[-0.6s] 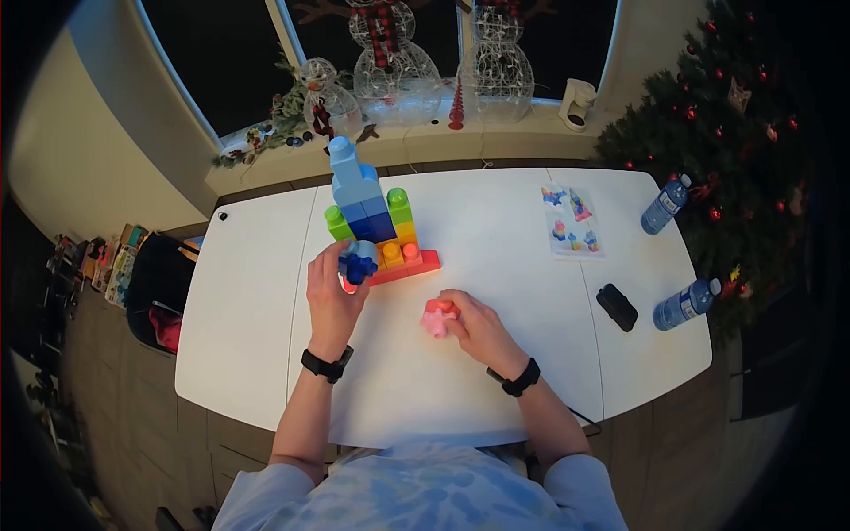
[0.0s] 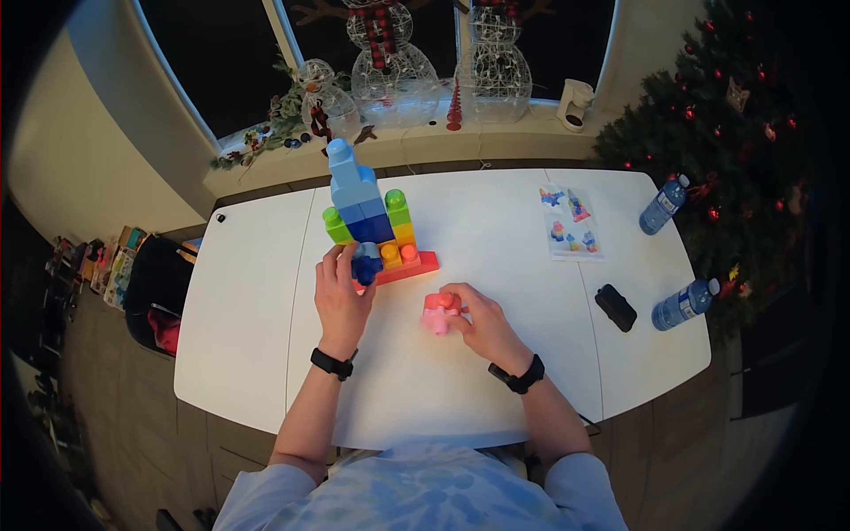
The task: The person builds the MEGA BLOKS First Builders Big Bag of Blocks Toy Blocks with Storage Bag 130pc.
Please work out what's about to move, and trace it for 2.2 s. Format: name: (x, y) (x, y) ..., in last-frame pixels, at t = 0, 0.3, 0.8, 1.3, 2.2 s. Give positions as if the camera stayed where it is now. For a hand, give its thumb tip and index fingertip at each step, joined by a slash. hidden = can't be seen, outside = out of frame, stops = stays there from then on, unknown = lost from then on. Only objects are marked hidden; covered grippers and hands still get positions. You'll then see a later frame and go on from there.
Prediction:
coral toy block with pink gear: (440, 313) (415, 256) (400, 255) (397, 256) (401, 249)
left hand: (371, 280)/(355, 242) (375, 280)/(354, 242) (372, 282)/(350, 244) (371, 283)/(351, 244) (307, 313)/(283, 273)
right hand: (454, 313)/(445, 287) (429, 256)/(418, 228) (405, 248)/(394, 232) (395, 239)/(391, 232) (575, 280)/(586, 236)

